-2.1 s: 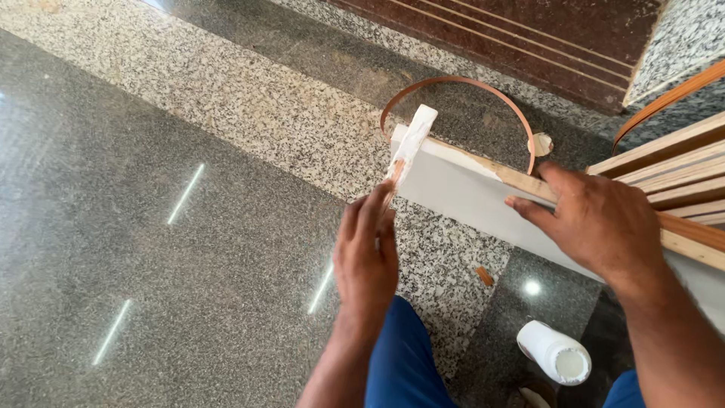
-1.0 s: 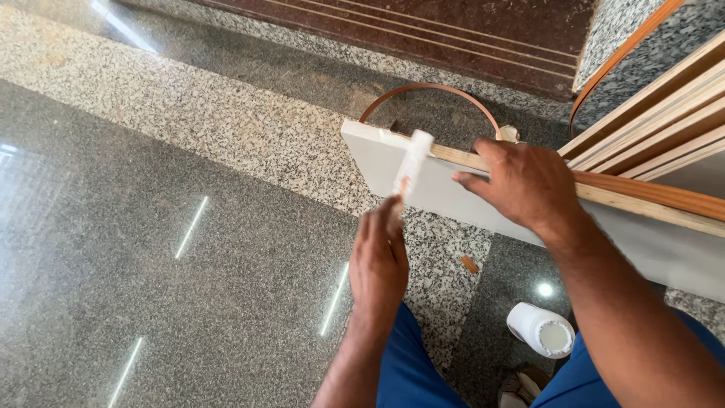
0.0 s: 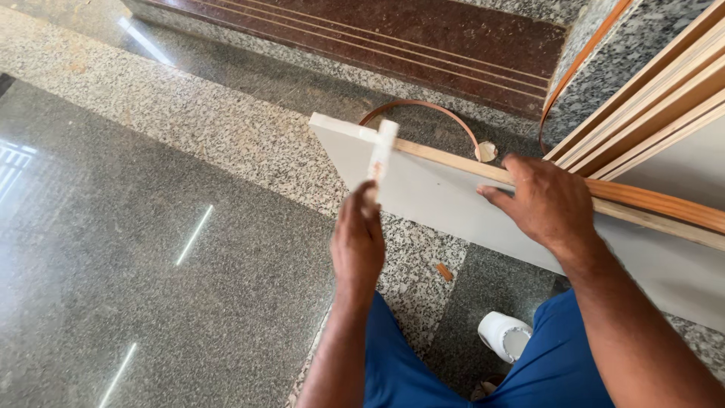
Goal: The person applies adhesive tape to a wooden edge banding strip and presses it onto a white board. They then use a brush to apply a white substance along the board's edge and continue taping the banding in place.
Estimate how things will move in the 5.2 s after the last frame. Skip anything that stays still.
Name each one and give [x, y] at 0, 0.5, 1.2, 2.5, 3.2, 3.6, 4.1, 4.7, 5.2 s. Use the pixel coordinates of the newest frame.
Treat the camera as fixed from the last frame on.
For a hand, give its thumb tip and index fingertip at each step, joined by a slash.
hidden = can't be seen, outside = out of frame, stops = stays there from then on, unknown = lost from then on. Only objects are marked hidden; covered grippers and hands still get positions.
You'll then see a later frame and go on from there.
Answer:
flat glue spreader stick: [378, 164] [329, 146] [409, 179] [376, 160] [466, 194] [399, 165] [492, 213] [407, 177] [493, 199]
orange wood-grain edge banding strip: [634, 197] [628, 200] [630, 197] outside outside outside outside [595, 213] [609, 214]
left hand: [372, 202]/[369, 184] [314, 181]/[313, 166] [395, 216]/[392, 199] [369, 200]/[366, 184] [453, 234]/[446, 217] [389, 197]/[384, 183] [474, 251]/[467, 233] [393, 214]/[387, 198] [487, 239]/[478, 219]
right hand: [477, 196]/[511, 179] [474, 195]/[499, 167] [475, 194]/[498, 169] [575, 227]/[610, 198] [595, 227]/[632, 191] [595, 228]/[630, 193] [594, 230]/[629, 203] [593, 250]/[629, 225] [594, 246]/[629, 221]

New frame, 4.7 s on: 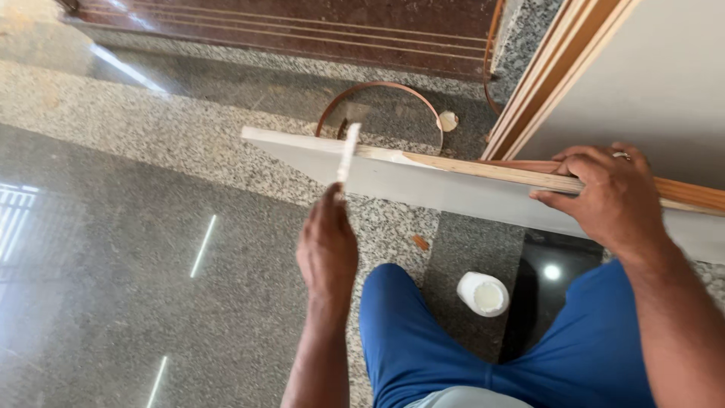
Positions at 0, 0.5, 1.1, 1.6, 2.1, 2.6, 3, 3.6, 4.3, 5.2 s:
flat glue spreader stick: [346, 164] [425, 171] [403, 177] [485, 201] [481, 190] [404, 161] [510, 180] [424, 186] [555, 215] [505, 191]
orange wood-grain edge banding strip: [532, 167] [542, 165] [565, 153] [576, 149] [582, 156] [584, 154] [577, 149] [571, 150] [584, 151] [613, 111]
left hand: [338, 202]/[332, 187] [426, 210]/[415, 193] [398, 219]/[391, 204] [472, 249]/[466, 226] [460, 234]/[458, 213] [401, 193]/[392, 174] [496, 233]/[489, 210] [428, 227]/[417, 208] [529, 259]/[521, 235] [493, 237]/[483, 215]
right hand: [535, 203]/[565, 172] [532, 199]/[562, 169] [622, 214]/[650, 171] [619, 201]/[647, 172] [617, 205]/[644, 174] [615, 205]/[643, 172] [614, 208]/[634, 173] [655, 208]/outside [671, 192]/[707, 164] outside

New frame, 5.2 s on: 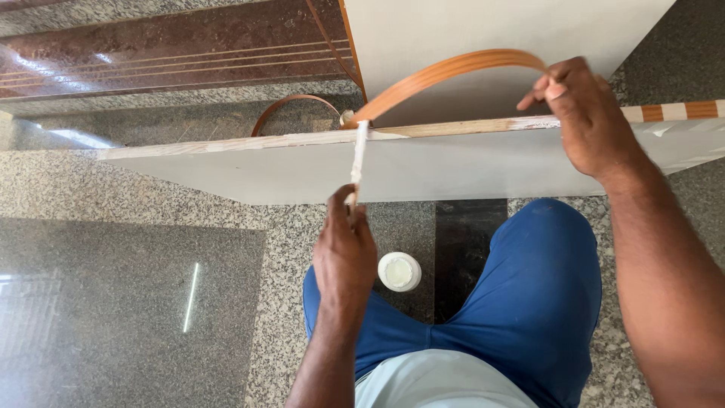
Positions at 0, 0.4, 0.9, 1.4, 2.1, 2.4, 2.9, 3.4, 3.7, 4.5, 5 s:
flat glue spreader stick: [358, 165] [388, 171] [413, 174] [411, 170] [389, 142] [375, 161] [359, 160] [421, 151] [403, 159] [453, 159] [478, 142]
orange wood-grain edge banding strip: [425, 78] [428, 101] [411, 70] [420, 70] [424, 72] [421, 72] [422, 77] stops
left hand: [357, 209]/[346, 191] [375, 211]/[368, 191] [408, 219]/[400, 196] [398, 219]/[394, 199] [396, 190]/[385, 168] [375, 210]/[370, 188] [359, 195]/[350, 175] [425, 194]/[416, 173] [406, 206]/[397, 188] [447, 210]/[438, 187] [460, 188]/[457, 165]
right hand: [556, 84]/[542, 96] [516, 107]/[541, 107] [548, 76]/[536, 82] [552, 80]/[538, 83] [552, 82]/[538, 85] [546, 84]/[537, 82] [552, 87]/[540, 86] [543, 89]/[532, 88] [542, 89]/[533, 78] [536, 93]/[532, 89] [531, 97]/[530, 91]

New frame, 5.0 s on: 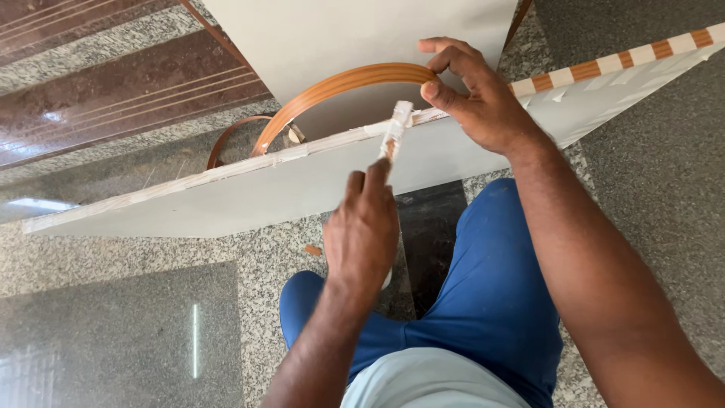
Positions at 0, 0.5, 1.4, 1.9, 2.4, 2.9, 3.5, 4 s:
flat glue spreader stick: [392, 142] [379, 157] [411, 140] [386, 150] [345, 165] [320, 181] [245, 226] [346, 278]
orange wood-grain edge banding strip: [319, 91] [311, 88] [308, 95] [307, 95] [304, 96] [301, 105] [368, 98] [274, 113]
left hand: [384, 191]/[378, 168] [386, 207]/[372, 184] [407, 190]/[402, 163] [382, 202]/[374, 178] [364, 211]/[353, 187] [320, 230]/[312, 206] [250, 266]/[243, 249] [347, 275]/[340, 272]
right hand: [425, 91]/[429, 83] [421, 89]/[426, 80] [462, 77]/[429, 85] [457, 83]/[425, 84] [455, 84]/[427, 80] [457, 98]/[434, 80] [451, 93]/[449, 75] [442, 88]/[452, 71]

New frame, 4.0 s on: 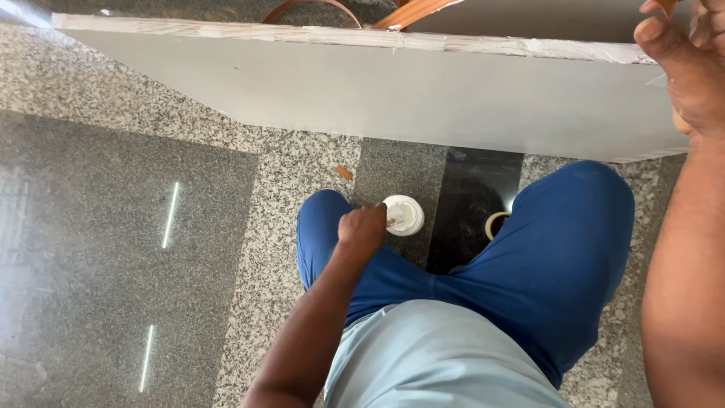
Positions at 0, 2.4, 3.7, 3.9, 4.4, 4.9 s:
flat glue spreader stick: [387, 222] [371, 216] stops
orange wood-grain edge banding strip: [417, 10] [331, 44] [454, 31] [475, 28] [454, 46] [460, 17]
roll of masking tape: [498, 226] [498, 226] [498, 226] [498, 226] [545, 159] hidden
left hand: [389, 220]/[381, 214] [256, 64]/[251, 22] [477, 257]/[480, 240] [476, 249]/[487, 235] [501, 209]/[494, 203] [535, 175]/[534, 167]
right hand: [637, 42]/[655, 27] [557, 104]/[575, 84] unknown

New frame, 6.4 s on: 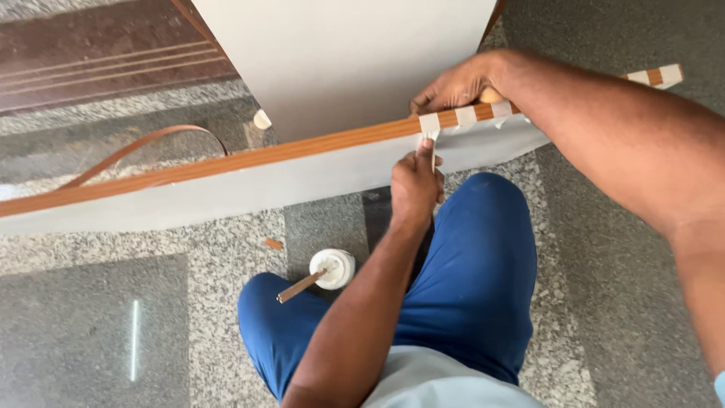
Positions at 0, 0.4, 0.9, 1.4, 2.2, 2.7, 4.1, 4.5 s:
roll of masking tape: [428, 159] [420, 155] [418, 151] [403, 176] [388, 166] [395, 147] [389, 163] [390, 160]
left hand: [428, 140]/[441, 166] [417, 131]/[432, 158] [417, 148]/[435, 160] [408, 170]/[413, 181] [409, 178]/[402, 157] [418, 162]/[420, 160] [392, 144]/[409, 168] [392, 143]/[410, 165]
right hand: [417, 118]/[415, 123] [418, 129]/[415, 104] [412, 137]/[430, 107] [397, 112]/[415, 81] [432, 105]/[424, 56] [414, 124]/[416, 108] [384, 110]/[388, 107] [392, 135]/[395, 113]

